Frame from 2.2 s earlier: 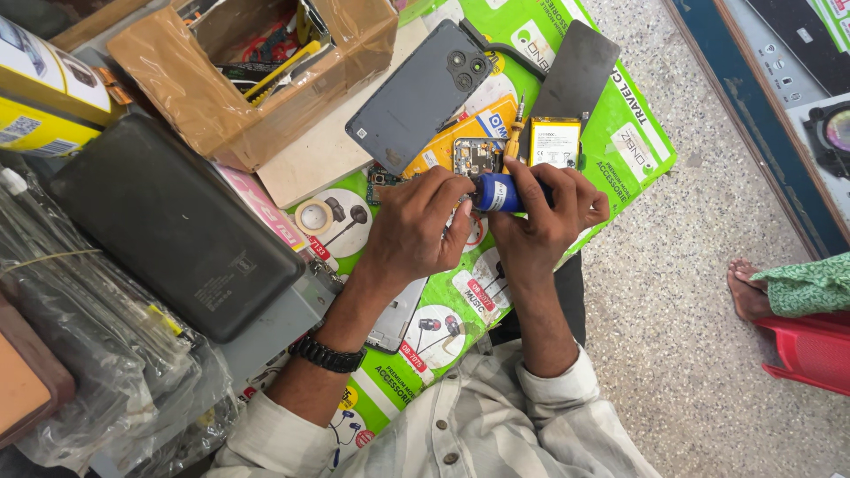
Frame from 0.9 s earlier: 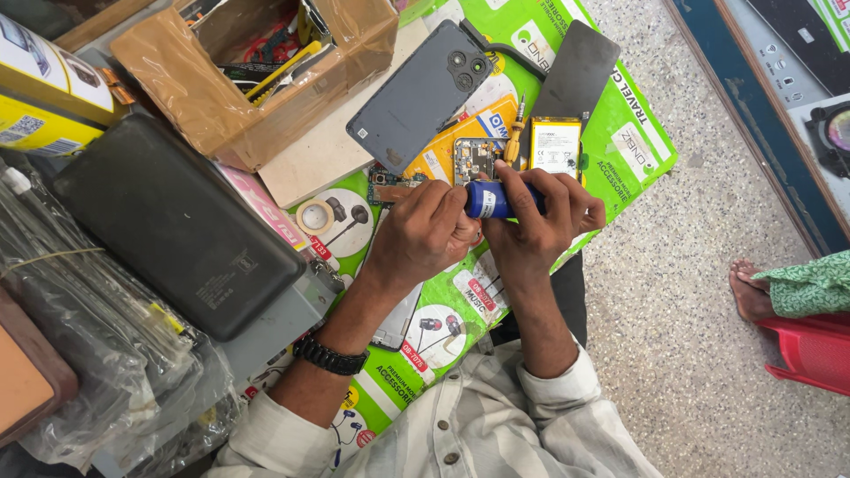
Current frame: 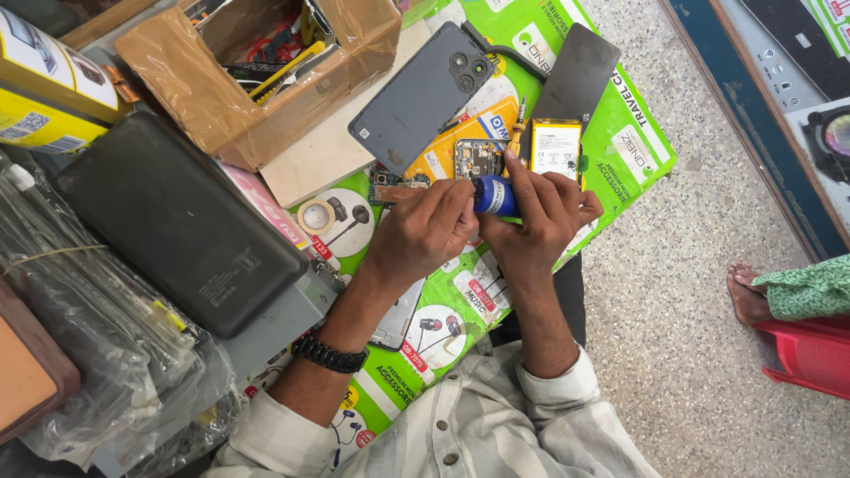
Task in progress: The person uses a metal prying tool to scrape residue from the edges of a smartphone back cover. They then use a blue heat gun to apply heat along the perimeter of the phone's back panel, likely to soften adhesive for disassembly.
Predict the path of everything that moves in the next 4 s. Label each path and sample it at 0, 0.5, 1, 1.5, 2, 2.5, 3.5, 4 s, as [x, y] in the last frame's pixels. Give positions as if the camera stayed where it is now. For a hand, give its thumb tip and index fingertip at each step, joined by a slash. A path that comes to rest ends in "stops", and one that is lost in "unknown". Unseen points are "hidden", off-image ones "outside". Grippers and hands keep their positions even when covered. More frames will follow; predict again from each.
blue handheld rotary tool: [505, 197] [497, 195] [499, 196] [531, 206] [533, 205] [531, 203] [514, 212] [499, 219]
gray-blue phone back cover: [421, 98] [421, 98] [421, 98] [421, 98] [421, 98] [432, 99] [455, 148] [442, 115]
left hand: [470, 204]/[467, 186] [466, 207]/[463, 174] [462, 192]/[467, 179] [466, 226]/[457, 230] [402, 159]/[406, 174] [411, 171]/[390, 122] [418, 165]/[409, 157] [433, 161]/[442, 164]
right hand: [488, 198]/[510, 154] [482, 199]/[505, 158] [480, 196]/[504, 162] [500, 188]/[528, 168] [504, 186]/[539, 163] [502, 192]/[538, 171] [487, 203]/[514, 148] [492, 215]/[492, 170]

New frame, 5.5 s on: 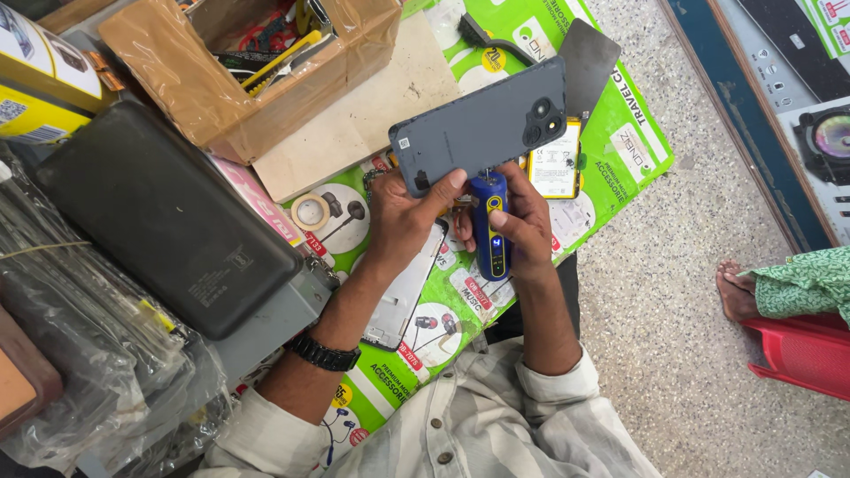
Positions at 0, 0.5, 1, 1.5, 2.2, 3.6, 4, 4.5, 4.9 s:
gray-blue phone back cover: [478, 126] [455, 119] [471, 133] [468, 133] stops
left hand: [459, 176]/[464, 188] [441, 165]/[448, 180] [442, 168]/[453, 181] [438, 171]/[449, 181] [436, 171]/[442, 192] stops
right hand: [498, 220]/[482, 166] [482, 229]/[478, 157] [471, 223]/[509, 135] [471, 222]/[521, 130] [472, 224]/[521, 133] [472, 221]/[527, 128] stops

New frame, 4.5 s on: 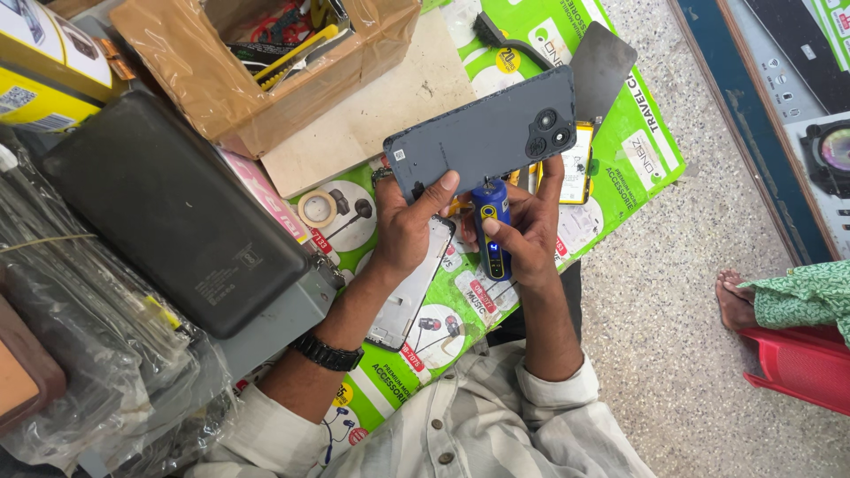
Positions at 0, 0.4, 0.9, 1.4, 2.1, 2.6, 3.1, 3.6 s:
right hand: [485, 223]/[547, 134] [487, 220]/[540, 135] [489, 220]/[544, 135] [488, 221]/[540, 134] [485, 225]/[541, 137] [494, 217]/[587, 133] [485, 220]/[577, 131] [491, 216]/[576, 130]

